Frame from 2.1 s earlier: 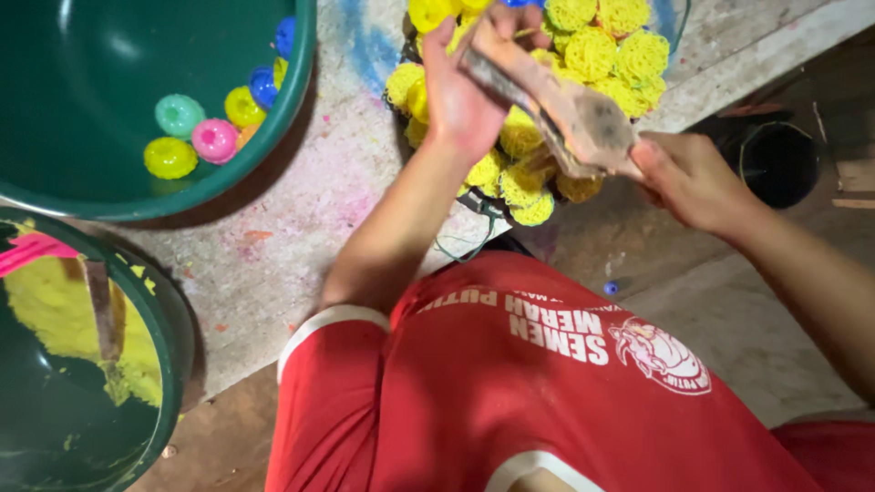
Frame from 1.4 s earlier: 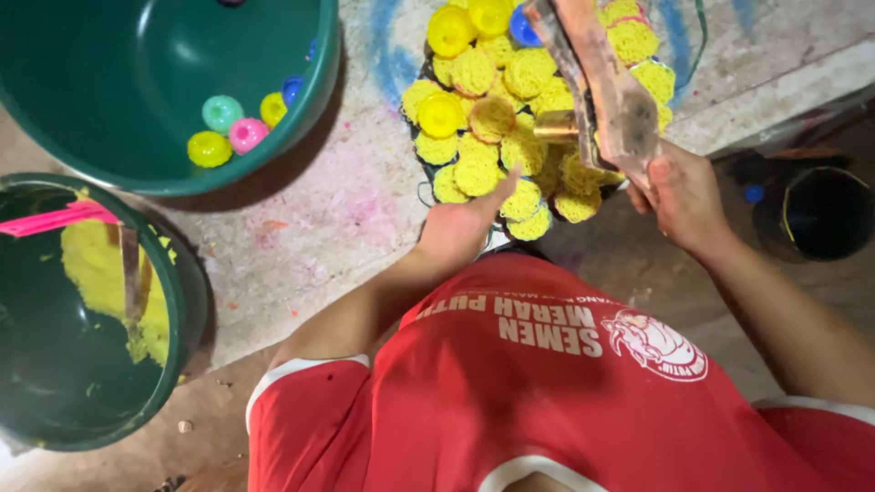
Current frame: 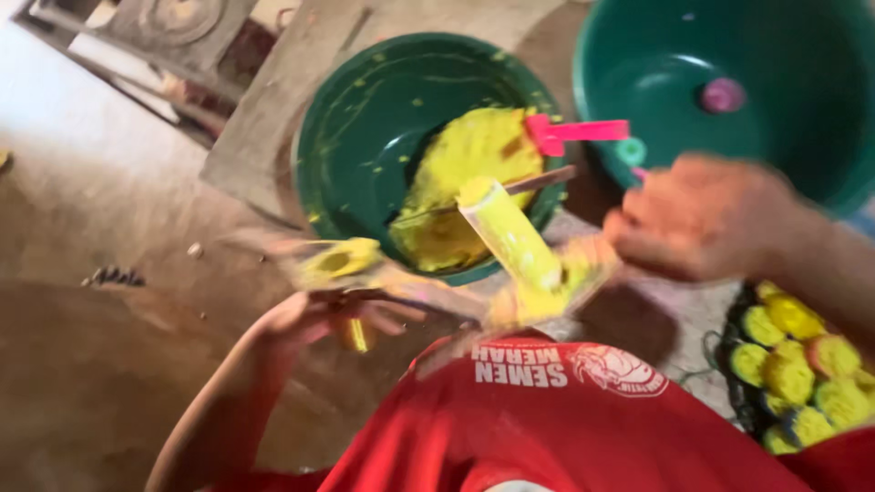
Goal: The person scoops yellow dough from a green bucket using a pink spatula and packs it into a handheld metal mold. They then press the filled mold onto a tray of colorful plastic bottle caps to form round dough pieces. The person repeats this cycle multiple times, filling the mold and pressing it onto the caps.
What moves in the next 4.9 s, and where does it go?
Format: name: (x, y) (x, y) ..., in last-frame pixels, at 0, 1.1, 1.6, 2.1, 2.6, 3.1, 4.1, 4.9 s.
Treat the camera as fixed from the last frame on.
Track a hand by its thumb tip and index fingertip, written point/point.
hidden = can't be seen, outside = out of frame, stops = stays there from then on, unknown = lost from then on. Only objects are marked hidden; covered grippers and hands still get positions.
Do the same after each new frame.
handheld dough press: (437, 280) (299, 157) (352, 156) (354, 160) (349, 158) (329, 153) (293, 136) (310, 110)
flat wooden stick: (520, 186) (444, 176) (487, 143) (464, 153) (518, 137) (452, 123) (454, 135) (406, 181)
left hand: (363, 312)/(397, 288) (328, 160)/(293, 139) (370, 171)/(331, 108) (371, 186)/(355, 137) (357, 167)/(335, 106) (354, 165)/(321, 114) (332, 153)/(297, 104) (333, 135)/(310, 84)
right hand: (609, 264)/(617, 235) (470, 181)/(444, 166) (507, 141)/(490, 136) (466, 156)/(462, 141) (444, 158)/(444, 148) (463, 127)/(458, 116) (438, 137)/(420, 119) (416, 196)/(396, 170)

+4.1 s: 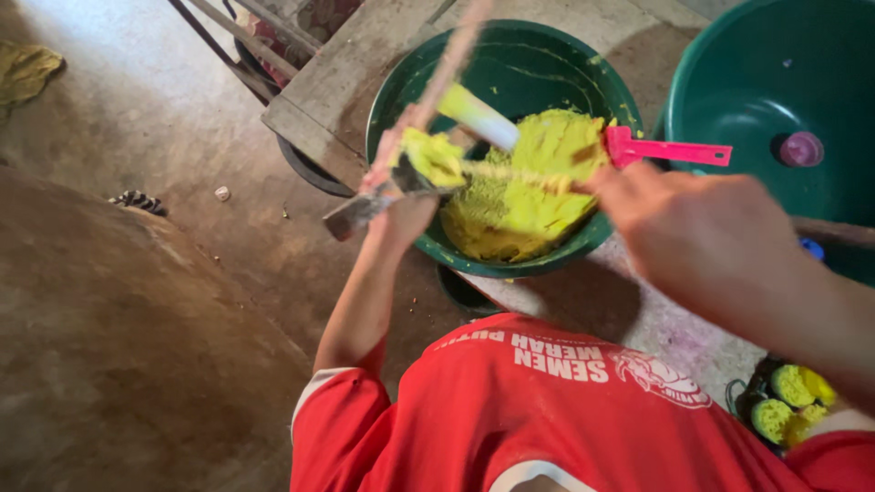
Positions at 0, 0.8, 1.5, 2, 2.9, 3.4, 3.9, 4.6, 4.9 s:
handheld dough press: (424, 148) (445, 125) (480, 144) (756, 431) outside outside outside (846, 452) (840, 438)
flat wooden stick: (588, 189) (508, 215) (553, 217) stops
left hand: (456, 174)/(440, 117) (459, 155)/(456, 99) (481, 220)/(488, 181) (695, 421)/(698, 390) (827, 357)/(841, 365) (679, 268)/(650, 249) (874, 370)/outside (809, 336)/(830, 355) (808, 322)/(828, 344)
right hand: (604, 202)/(585, 175) (536, 243)/(522, 212) (603, 207)/(601, 158) outside outside outside outside outside outside

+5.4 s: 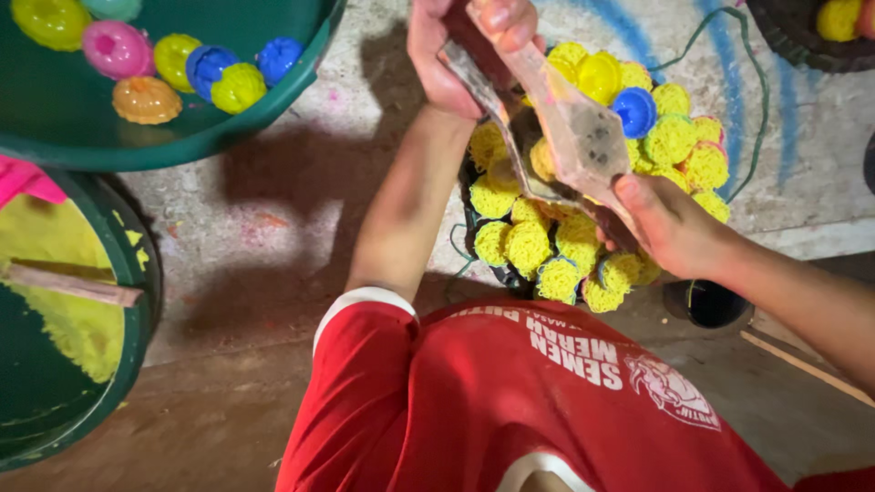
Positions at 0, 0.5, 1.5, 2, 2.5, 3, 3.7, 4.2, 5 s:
handheld dough press: (574, 134) (597, 121) (622, 59) (582, 26) (583, 15) (578, 9) outside (753, 27) outside
left hand: outside/(485, 18) outside/(500, 13) outside outside outside outside (529, 14)/outside (523, 120)/(562, 58) outside
right hand: (628, 175)/(595, 216) (652, 166)/(621, 201) (684, 87)/(652, 149) (635, 60)/(635, 96) (634, 52)/(637, 89) (634, 44)/(631, 90) (685, 33)/(659, 78) (771, 134)/(711, 140) outside

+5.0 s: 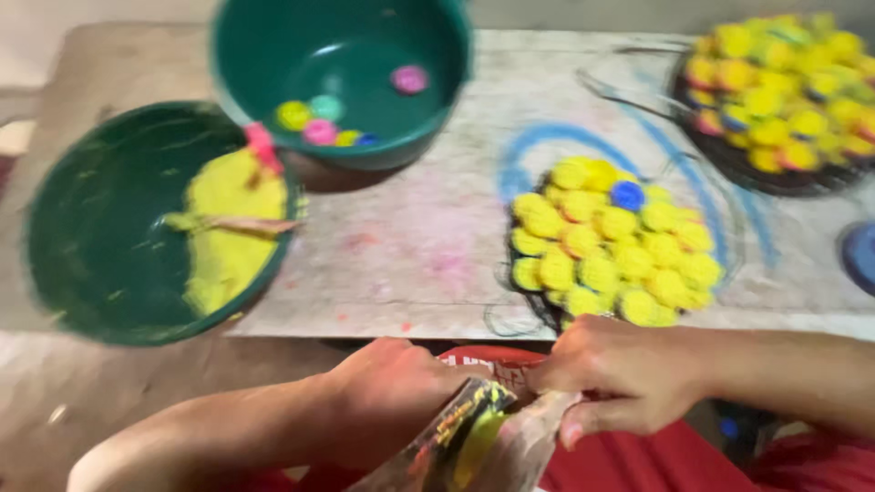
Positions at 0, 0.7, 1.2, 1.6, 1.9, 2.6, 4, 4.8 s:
handheld dough press: (492, 437) (39, 234) (11, 261) (1, 250) (36, 242) (108, 232) (21, 211) (8, 182)
flat wooden stick: (239, 224) (239, 224) (195, 180) (218, 226) (228, 194) (252, 135) (151, 208) (262, 218)
left hand: (434, 439)/(474, 409) (81, 299)/(95, 265) (55, 245)/outside (40, 227)/outside (59, 251)/(4, 221) (138, 239)/(87, 197) (53, 207)/outside (79, 209)/(63, 203)
right hand: (573, 449)/(563, 425) (119, 147)/(24, 85) (213, 182)/(213, 176) (234, 223)/(213, 222) (236, 182)/(230, 179) (185, 192)/(166, 186) (144, 227)/(91, 202) (246, 217)/(229, 185)

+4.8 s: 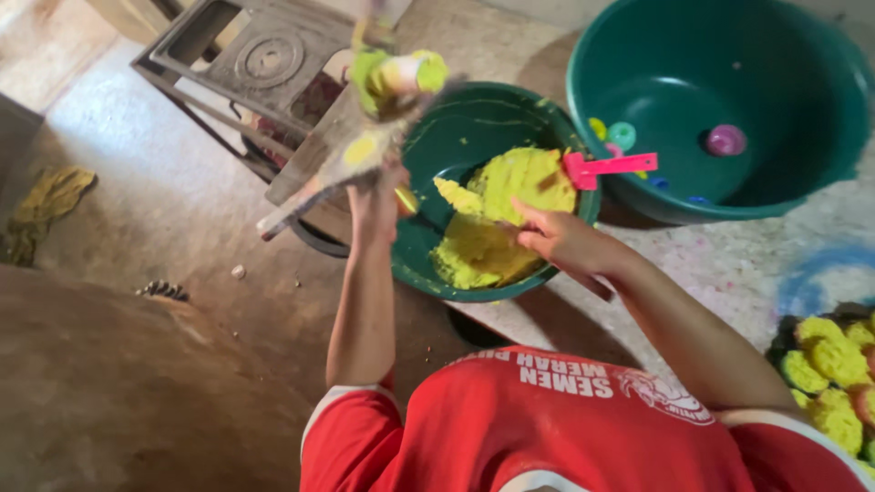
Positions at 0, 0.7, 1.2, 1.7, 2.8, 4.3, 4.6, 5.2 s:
handheld dough press: (372, 130) (596, 383) (740, 443) outside (825, 473) outside (807, 416) (777, 386)
flat wooden stick: (513, 230) (432, 231) stops
left hand: (401, 169)/(393, 159) (702, 401)/(711, 368) (858, 449)/outside outside outside (864, 356)/outside outside (862, 251)/(856, 270)
right hand: (520, 231)/(514, 194) (839, 439)/(862, 407) outside outside outside outside outside outside

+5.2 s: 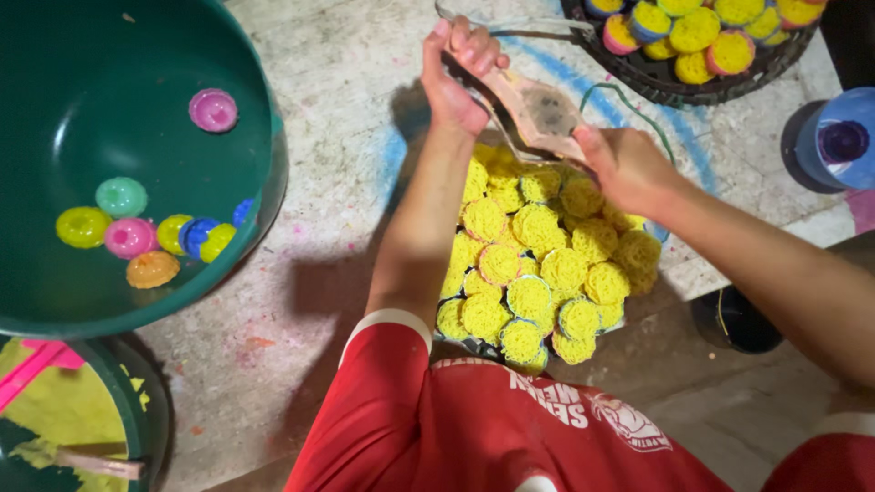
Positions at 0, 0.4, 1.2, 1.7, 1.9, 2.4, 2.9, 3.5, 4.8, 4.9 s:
handheld dough press: (536, 112) (550, 109) (546, 94) (544, 70) (569, 28) (503, 24) (532, 30) stops
small blue plastic cup: (243, 212) (243, 212) (243, 212) (243, 212) (243, 212) (243, 212) (243, 212) hidden (159, 100) (162, 105)
small yellow plastic cup: (83, 227) (83, 227) (83, 227) (83, 227) (83, 227) (83, 227) (83, 227) (83, 227) (56, 211) (78, 225)
left hand: (440, 25)/(455, 49) (458, 26)/(470, 53) (465, 0)/(475, 33) (488, 66)/(498, 81) (505, 117)/(480, 79) (350, 352)/(330, 314) outside outside (73, 232)/(58, 186) (85, 243)/(84, 200)
right hand: (577, 129)/(587, 172) (595, 125)/(605, 169) (597, 115)/(603, 139) (622, 116)/(617, 154) (635, 93)/(624, 129) (536, 87)/(574, 74) (348, 109)/(344, 63) (200, 238)/(214, 206) (166, 136)/(161, 73) (180, 140)/(154, 77)

